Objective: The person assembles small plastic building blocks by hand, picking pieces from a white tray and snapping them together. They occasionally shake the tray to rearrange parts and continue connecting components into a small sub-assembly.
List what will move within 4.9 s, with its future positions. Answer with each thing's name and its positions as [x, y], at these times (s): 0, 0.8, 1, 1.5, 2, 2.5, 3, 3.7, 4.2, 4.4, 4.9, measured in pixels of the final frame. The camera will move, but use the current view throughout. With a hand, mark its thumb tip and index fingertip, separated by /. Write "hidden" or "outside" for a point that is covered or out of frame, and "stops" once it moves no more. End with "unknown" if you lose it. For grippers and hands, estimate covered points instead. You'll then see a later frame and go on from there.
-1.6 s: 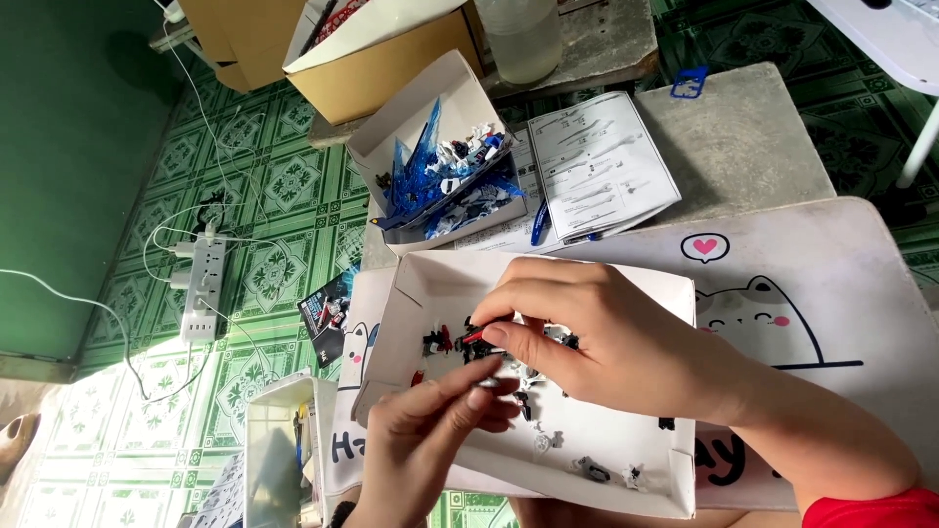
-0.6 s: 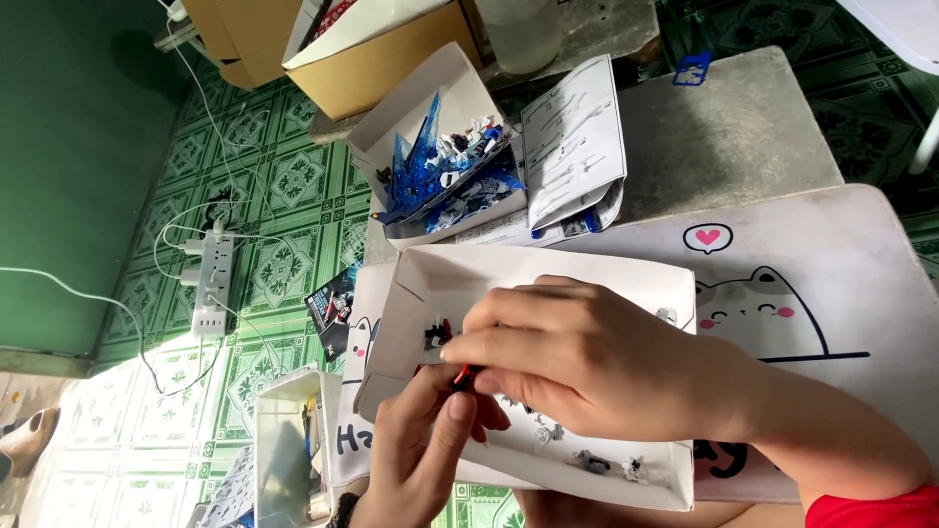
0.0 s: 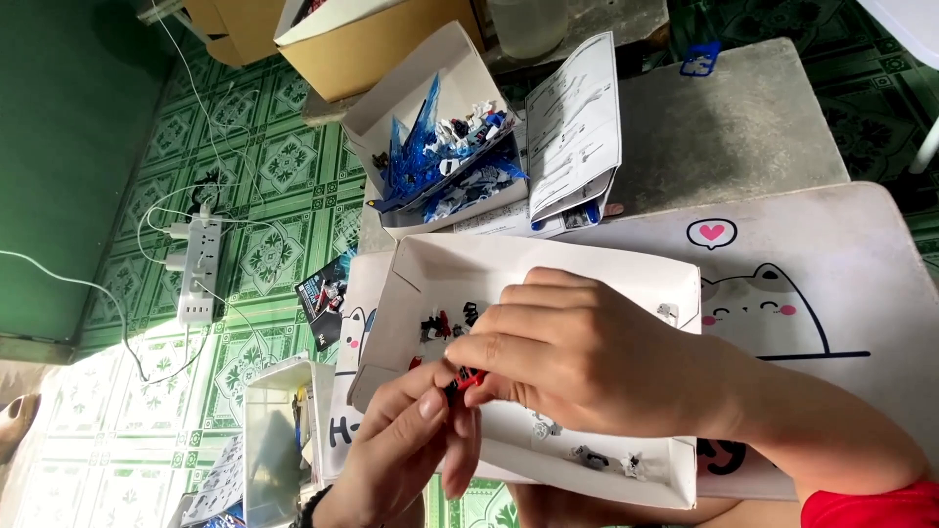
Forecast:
red and black block sub-assembly: [465, 383] [453, 393] [441, 383] [449, 373] [451, 411] [447, 412] [457, 425] [463, 419] [466, 414] [464, 411] [469, 419]
left hand: [438, 397]/[460, 428] [457, 406]/[493, 438] [456, 399]/[486, 427] [451, 412]/[462, 404] [485, 449]/[438, 372] [483, 444]/[424, 395] [489, 440]/[440, 426] [499, 450]/[448, 432] [483, 440]/[445, 419] [483, 434]/[447, 425] [493, 453]/[454, 423]
right hand: [467, 388]/[450, 354] [471, 404]/[444, 394] [462, 396]/[420, 368] [467, 375]/[476, 368] [469, 386]/[466, 398] [464, 434]/[431, 417] [463, 446]/[472, 442] [467, 446]/[498, 453] [486, 423]/[508, 431] [483, 417]/[507, 430] [482, 424]/[515, 435]

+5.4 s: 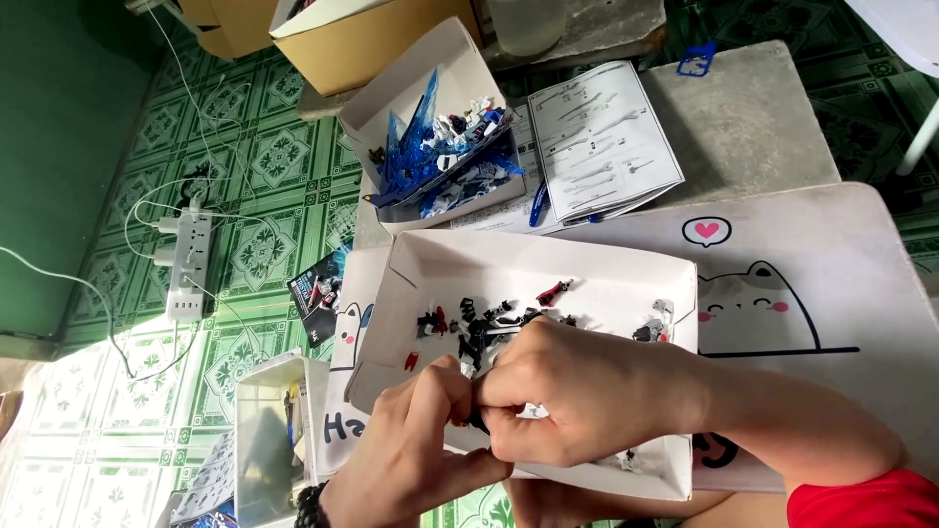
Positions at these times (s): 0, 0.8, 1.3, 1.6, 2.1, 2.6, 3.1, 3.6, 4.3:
red and black block sub-assembly: [477, 411] [562, 410] [519, 395] [531, 396] hidden hidden hidden hidden hidden
white and grey block sub-assembly: hidden hidden hidden hidden hidden hidden [535, 312] [550, 305] [483, 244]
left hand: [507, 445]/[456, 418] [549, 421]/[563, 409] [516, 410]/[527, 393] [529, 424]/[543, 367] [510, 389]/[537, 355] [532, 366]/[568, 348] [534, 365]/[537, 362] [520, 353]/[569, 303] [485, 270]/[508, 261]

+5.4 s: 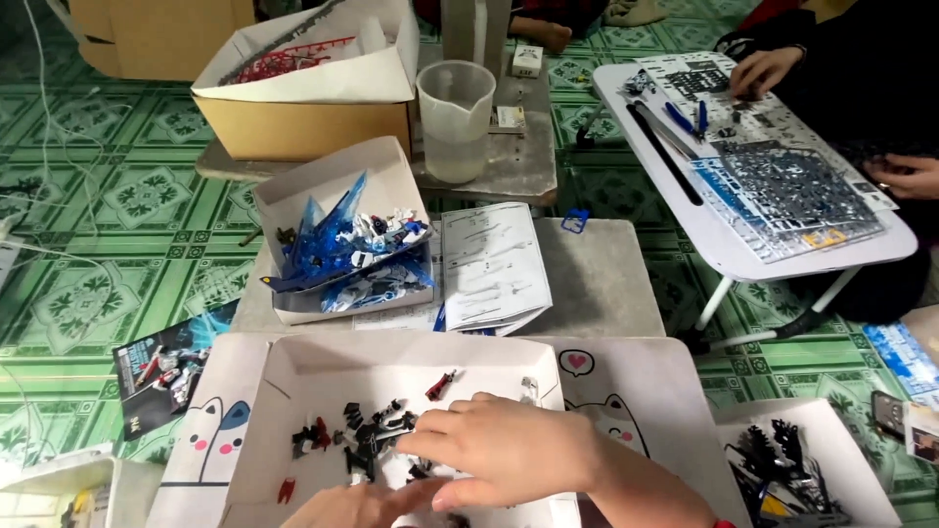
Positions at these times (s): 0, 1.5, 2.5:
left hand: outside/[438, 492] [353, 491]/[383, 470] [422, 417]/[434, 381]
right hand: [436, 506]/[410, 459] [548, 521]/outside [419, 424]/[410, 407]

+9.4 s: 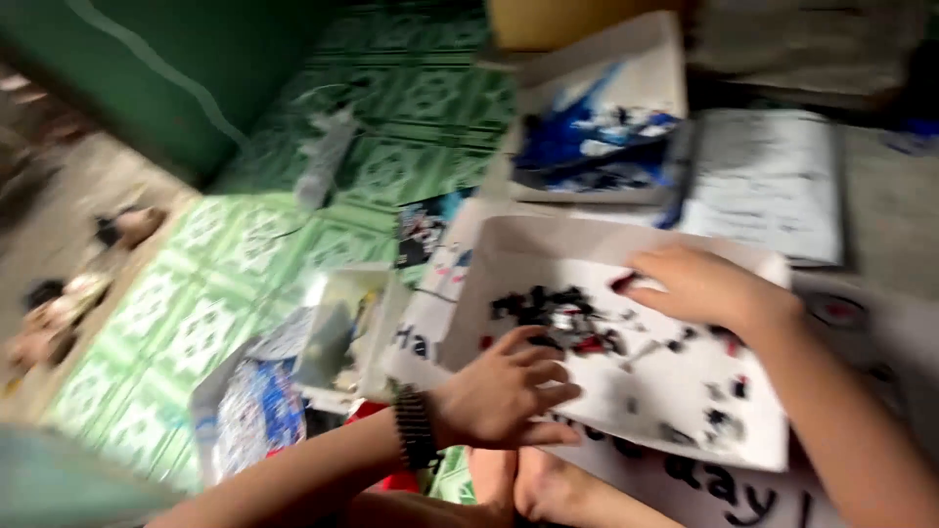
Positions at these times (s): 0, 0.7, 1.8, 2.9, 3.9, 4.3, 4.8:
left hand: [575, 441]/[580, 392] [577, 337]/[574, 314] [552, 309]/[571, 299] [612, 261]/[618, 270] [621, 271]/[625, 295] [606, 347]/[609, 351] [578, 358]/[576, 339]
right hand: [635, 292]/[625, 269] [642, 311]/[636, 282] [655, 324]/[646, 312] [604, 281]/[603, 244] [645, 243]/[626, 264] [643, 297]/[639, 303] [631, 308]/[626, 294]

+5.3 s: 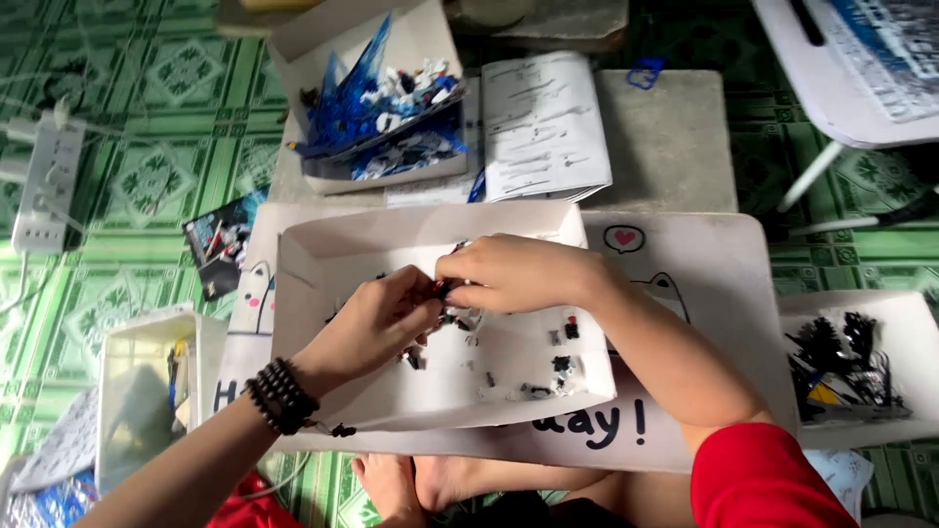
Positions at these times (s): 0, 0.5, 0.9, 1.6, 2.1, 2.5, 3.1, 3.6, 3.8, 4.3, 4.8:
black block piece with red trim: [445, 289] [419, 257] [413, 272] [423, 291] [401, 327] hidden hidden hidden [429, 282] [432, 314] [437, 289]
left hand: [438, 306]/[438, 308] [419, 280]/[421, 263] [428, 293]/[423, 251] [445, 319]/[417, 287] [423, 352]/[406, 310] unknown
right hand: [456, 295]/[442, 291] [431, 268]/[443, 256] [428, 263]/[426, 254] [567, 413]/[534, 386] unknown

